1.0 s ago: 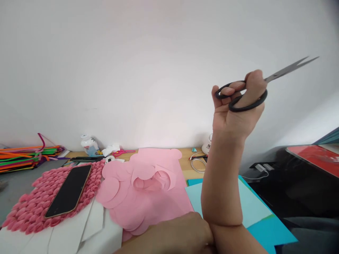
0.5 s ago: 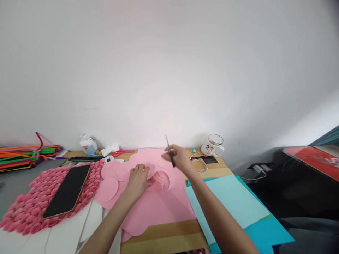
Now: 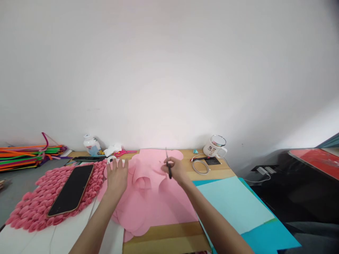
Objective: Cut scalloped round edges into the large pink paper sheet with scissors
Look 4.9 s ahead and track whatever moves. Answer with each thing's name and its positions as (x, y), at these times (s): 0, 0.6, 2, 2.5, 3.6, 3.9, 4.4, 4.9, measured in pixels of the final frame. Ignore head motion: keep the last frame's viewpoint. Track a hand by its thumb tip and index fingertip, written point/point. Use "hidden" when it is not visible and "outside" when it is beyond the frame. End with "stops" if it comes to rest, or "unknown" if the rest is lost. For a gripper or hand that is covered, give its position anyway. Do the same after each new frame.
black-handled scissors: (190, 149) (222, 142) (174, 161) (184, 151) (195, 163) (194, 163) (193, 167) (199, 167)
large pink paper sheet with irregular edge: (155, 155) (157, 167) (162, 208) (175, 202) (174, 165) (169, 161) (168, 163) (160, 166)
pink paper scrap with round hole: (176, 172) (211, 161) hidden hidden hidden hidden hidden hidden
left hand: (123, 173)/(130, 163) (138, 174)/(143, 172) (158, 161)/(159, 159) (143, 150)/(157, 155) (162, 167)/(161, 162) (160, 166)/(159, 162) (158, 167)/(157, 164) (146, 167)/(145, 163)

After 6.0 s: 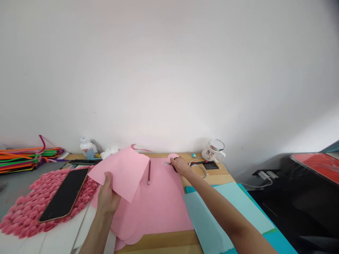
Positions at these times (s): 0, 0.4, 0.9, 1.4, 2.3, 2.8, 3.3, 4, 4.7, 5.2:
black-handled scissors: (172, 164) (172, 168) (169, 167) (171, 169) (146, 192) (204, 202) (175, 172) (168, 172) (168, 176) (178, 170)
large pink paper sheet with irregular edge: (122, 171) (114, 168) (111, 177) (117, 181) (104, 178) (133, 163) (140, 155) (136, 162) (142, 163) (149, 165)
small pink paper circle: (173, 157) (173, 157) (173, 165) hidden hidden hidden hidden hidden hidden hidden
left hand: (110, 173)/(115, 166) (99, 172)/(107, 164) (96, 179)/(104, 171) (101, 181)/(107, 172) (89, 184)/(96, 173) (137, 170)/(128, 158) (153, 171)/(150, 167) (154, 170)/(154, 173) (152, 164)/(149, 162) (156, 171)/(154, 169)
right hand: (171, 167)/(170, 163) (173, 172)/(172, 167) (170, 171)/(169, 166) (169, 169)/(169, 165) (145, 195)/(142, 189) (197, 199)/(199, 194) (165, 173)/(169, 168) (162, 171)/(160, 173) (160, 176)/(162, 174) (170, 169)/(172, 166)

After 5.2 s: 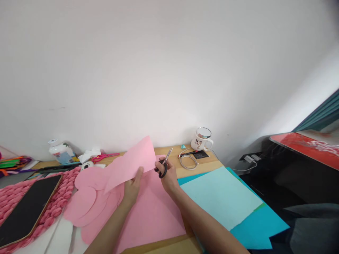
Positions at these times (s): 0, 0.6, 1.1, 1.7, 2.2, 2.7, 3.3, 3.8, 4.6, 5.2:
black-handled scissors: (165, 164) (149, 181) (153, 178) (151, 180) (151, 181) (153, 179) stops
large pink paper sheet with irregular edge: (132, 162) (126, 160) (128, 168) (126, 174) (127, 173) (128, 173) (130, 173) stops
left hand: (140, 168)/(139, 166) (126, 166)/(129, 167) (141, 171)/(138, 171) (142, 171)/(149, 172) (145, 171)/(151, 176) unknown
right hand: (156, 163)/(159, 160) (141, 189)/(142, 181) (144, 183)/(144, 177) (142, 186)/(145, 181) (142, 185)/(146, 183) (145, 183)/(149, 179) (145, 181)/(150, 176) stops

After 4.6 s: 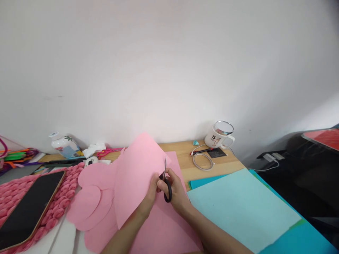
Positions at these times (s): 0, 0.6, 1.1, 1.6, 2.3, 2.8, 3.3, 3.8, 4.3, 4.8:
large pink paper sheet with irregular edge: (138, 173) (139, 173) (139, 173) (140, 171) (143, 167) (142, 164) stops
left hand: (162, 173)/(163, 188) (163, 172)/(160, 191) (163, 172)/(161, 192) (161, 173)/(164, 175) (164, 173)/(165, 185) (159, 172)/(164, 188) (159, 173)/(163, 180) (159, 172)/(163, 185) (160, 174)/(164, 183) (159, 173)/(163, 190)

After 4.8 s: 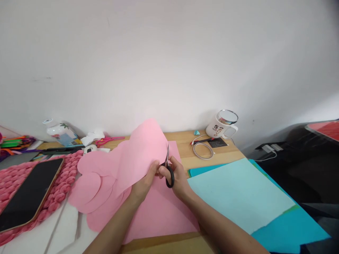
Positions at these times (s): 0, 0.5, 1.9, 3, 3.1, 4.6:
black-handled scissors: (168, 166) (165, 169) stops
left hand: (158, 161)/(162, 177) (159, 161)/(161, 172) (157, 160)/(157, 166) (156, 159)/(155, 166) (155, 159)/(154, 165) (153, 159)/(149, 165)
right hand: (156, 168)/(164, 166) (154, 172)/(160, 168) (153, 173)/(159, 161) stops

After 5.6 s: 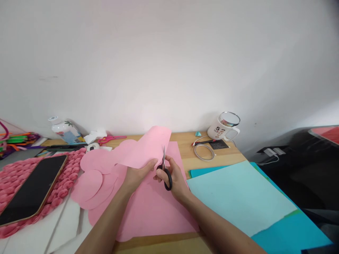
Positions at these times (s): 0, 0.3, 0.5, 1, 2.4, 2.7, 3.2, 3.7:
left hand: (156, 159)/(151, 163) (154, 157)/(150, 161) (153, 158)/(149, 153) (153, 159)/(149, 153) (154, 158)/(149, 150) (154, 158)/(151, 155) (152, 157)/(149, 155) (154, 159)/(152, 157)

